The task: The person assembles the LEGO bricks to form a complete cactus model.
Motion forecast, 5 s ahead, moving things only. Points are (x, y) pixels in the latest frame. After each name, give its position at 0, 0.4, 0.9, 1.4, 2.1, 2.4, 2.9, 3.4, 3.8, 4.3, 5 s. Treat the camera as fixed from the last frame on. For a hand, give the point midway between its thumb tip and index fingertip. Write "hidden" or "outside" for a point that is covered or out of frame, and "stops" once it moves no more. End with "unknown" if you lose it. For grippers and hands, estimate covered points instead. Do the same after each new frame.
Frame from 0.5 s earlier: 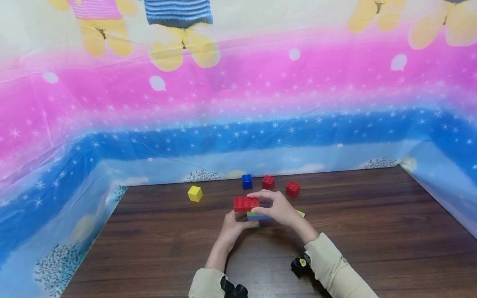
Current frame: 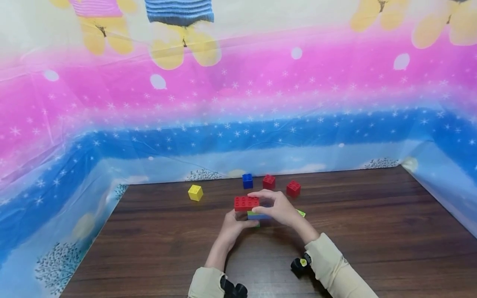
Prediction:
yellow square brick: (195, 193) (195, 193) (195, 193) (195, 193) (195, 193) (197, 191) (196, 190) (196, 191) (192, 195) (196, 199) (216, 185)
left hand: (249, 208) (249, 208) (248, 208) (248, 207) (208, 194) (194, 189) (194, 186) (195, 186) (190, 190) (194, 191) (212, 179)

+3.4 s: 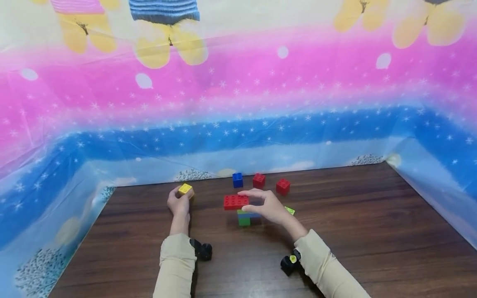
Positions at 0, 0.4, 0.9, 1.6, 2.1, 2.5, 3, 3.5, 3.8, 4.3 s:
yellow square brick: (186, 191) (182, 196) (186, 199) (205, 185) (221, 192) stops
left hand: (184, 187) (180, 190) (183, 192) (201, 179) (220, 189) (224, 190) stops

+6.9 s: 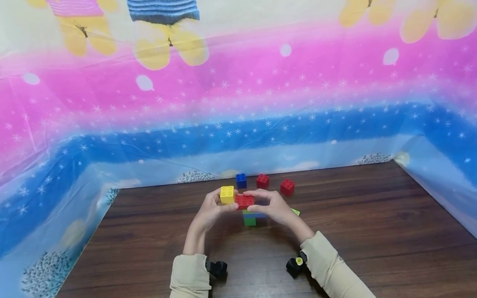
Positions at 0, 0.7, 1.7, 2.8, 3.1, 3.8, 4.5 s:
right hand: (241, 196) (242, 197) (246, 193) (278, 182) (280, 183) (283, 205) (283, 209)

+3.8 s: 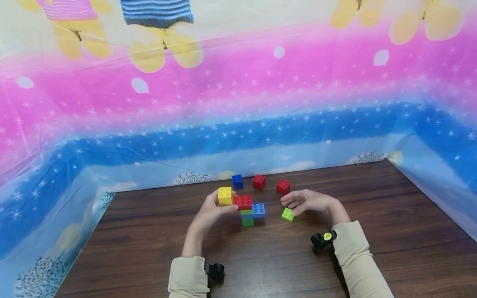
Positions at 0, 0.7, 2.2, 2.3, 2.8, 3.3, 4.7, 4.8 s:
lime green flat brick: (288, 214) (289, 214) (276, 198) (274, 198) (267, 202) (264, 204) stops
right hand: (279, 205) (280, 209) (267, 197) (265, 198) (259, 201) (256, 202) stops

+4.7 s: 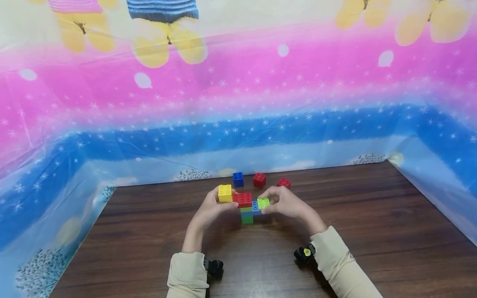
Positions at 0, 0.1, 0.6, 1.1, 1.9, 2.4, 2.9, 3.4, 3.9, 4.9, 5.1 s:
red square brick: (284, 183) (284, 183) (284, 183) (284, 183) (284, 183) (283, 187) (284, 186) (286, 187) (273, 181) (272, 189) (273, 191)
right hand: (255, 202) (255, 202) (255, 202) (255, 202) (274, 178) (279, 179) (276, 182) (279, 182) (266, 178) (261, 188) (262, 191)

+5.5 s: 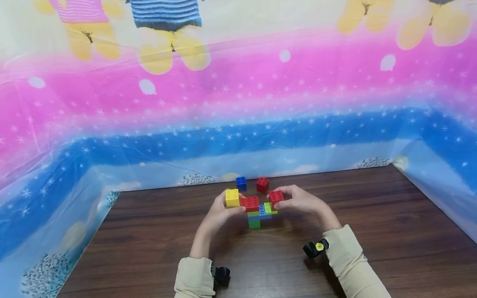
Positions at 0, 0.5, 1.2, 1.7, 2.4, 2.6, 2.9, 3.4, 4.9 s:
right hand: (266, 199) (268, 200) (266, 203) (265, 202) (269, 198) (270, 189) (268, 180) (260, 178) (265, 178)

